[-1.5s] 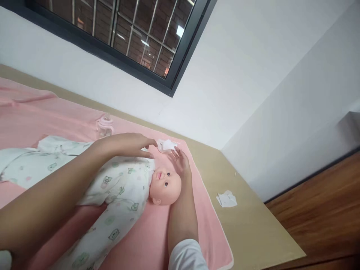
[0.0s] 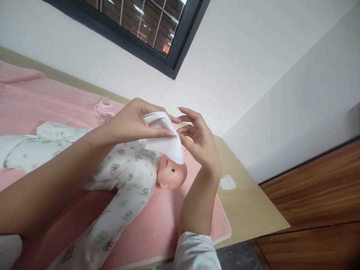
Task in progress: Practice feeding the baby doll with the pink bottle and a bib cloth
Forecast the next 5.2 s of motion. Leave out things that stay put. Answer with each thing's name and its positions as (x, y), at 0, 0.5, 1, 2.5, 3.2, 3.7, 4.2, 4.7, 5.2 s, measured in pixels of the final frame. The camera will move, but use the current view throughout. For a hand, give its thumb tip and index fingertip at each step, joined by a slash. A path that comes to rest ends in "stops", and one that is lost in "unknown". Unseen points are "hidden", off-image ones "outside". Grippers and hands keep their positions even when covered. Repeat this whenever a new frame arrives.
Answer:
white bib cloth: (165, 137) (157, 163) (159, 169) (160, 159) (163, 156) (164, 156) (165, 162) stops
left hand: (176, 132)/(174, 129) (164, 162)/(157, 157) (164, 163)/(159, 160) (159, 156)/(158, 154) (160, 154)/(160, 153) (163, 154)/(161, 152) (166, 159)/(162, 158) (167, 160)/(162, 156) (166, 158)/(161, 154)
right hand: (177, 132)/(180, 108) (179, 135)/(179, 131) (172, 147)/(173, 146) (167, 153)/(168, 154) (171, 150)/(170, 151) (175, 144)/(173, 145) (175, 146)/(173, 144) stops

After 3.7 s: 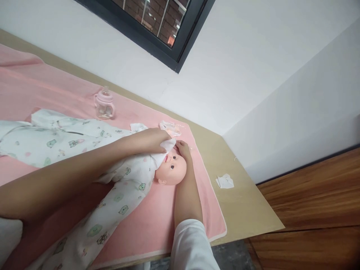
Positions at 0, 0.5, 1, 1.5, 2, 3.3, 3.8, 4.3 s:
left hand: (163, 149)/(160, 147) (165, 155)/(161, 153) (166, 156)/(162, 151) (165, 153)/(161, 149) (162, 149)/(160, 146) (163, 158)/(160, 156) (161, 156)/(157, 154) (160, 156)/(156, 153)

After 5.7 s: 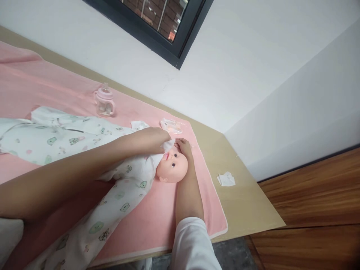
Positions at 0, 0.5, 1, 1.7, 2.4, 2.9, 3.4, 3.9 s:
white bib cloth: (161, 152) (164, 150) (165, 150) (165, 158) (165, 156) (164, 153) (158, 139) hidden
left hand: (159, 149)/(159, 149) (161, 149)/(160, 148) (164, 148)/(163, 148) (166, 154)/(164, 152) (167, 151)/(164, 149) (165, 149)/(163, 147) (161, 134)/(155, 132) unknown
right hand: (178, 141)/(175, 140) (177, 141)/(175, 139) (177, 141)/(175, 140) (176, 137)/(176, 136) (176, 136)/(176, 136) (176, 142)/(174, 140) (177, 140)/(176, 138) (178, 124)/(176, 117)

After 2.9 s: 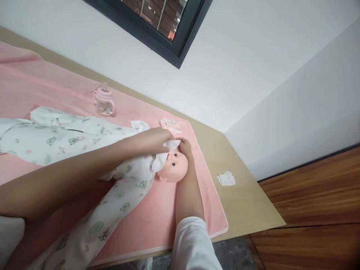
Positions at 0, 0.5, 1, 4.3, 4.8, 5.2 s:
white bib cloth: (164, 153) (158, 139) hidden (173, 125) stops
pink baby bottle with handles: (104, 101) hidden hidden hidden hidden (107, 90)
clear bottle cap: hidden hidden hidden (191, 143) (193, 137) (196, 130)
left hand: (165, 148)/(163, 147) (161, 134)/(155, 132) unknown
right hand: (176, 141)/(174, 140) (177, 139)/(176, 138) (179, 123)/(177, 117) (187, 143)/(193, 138) unknown

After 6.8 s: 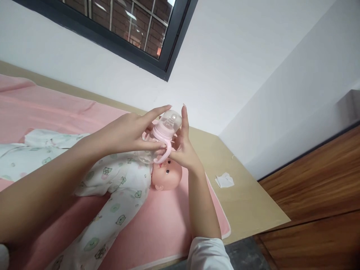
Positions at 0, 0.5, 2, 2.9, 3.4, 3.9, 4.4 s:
pink baby bottle with handles: (162, 136) (189, 130) (191, 148) stops
clear bottle cap: (171, 121) (198, 120) (196, 141) stops
left hand: (165, 145)/(169, 107) (169, 146)/(173, 128) (141, 263)/(169, 244) (148, 264)/(172, 243) stops
right hand: (155, 156)/(184, 105) (179, 133)/(202, 111) (191, 149)/(201, 138) (191, 149)/(204, 142) (193, 155)/(192, 154) stops

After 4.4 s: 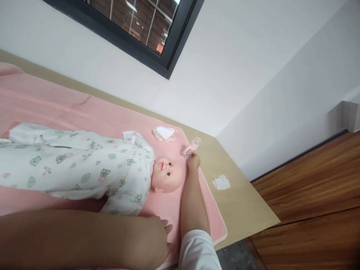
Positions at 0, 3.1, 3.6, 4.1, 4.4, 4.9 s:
pink baby bottle with handles: (191, 149) (191, 148) (191, 144) (188, 131) (167, 128) (155, 129)
clear bottle cap: (196, 142) (196, 143) (195, 139) (194, 123) (180, 121) (173, 122)
right hand: (191, 156)/(190, 154) (192, 144)/(202, 141) (192, 139)/(199, 135) (189, 127)/(197, 118) (172, 130)/(183, 111) (159, 129)/(182, 106)

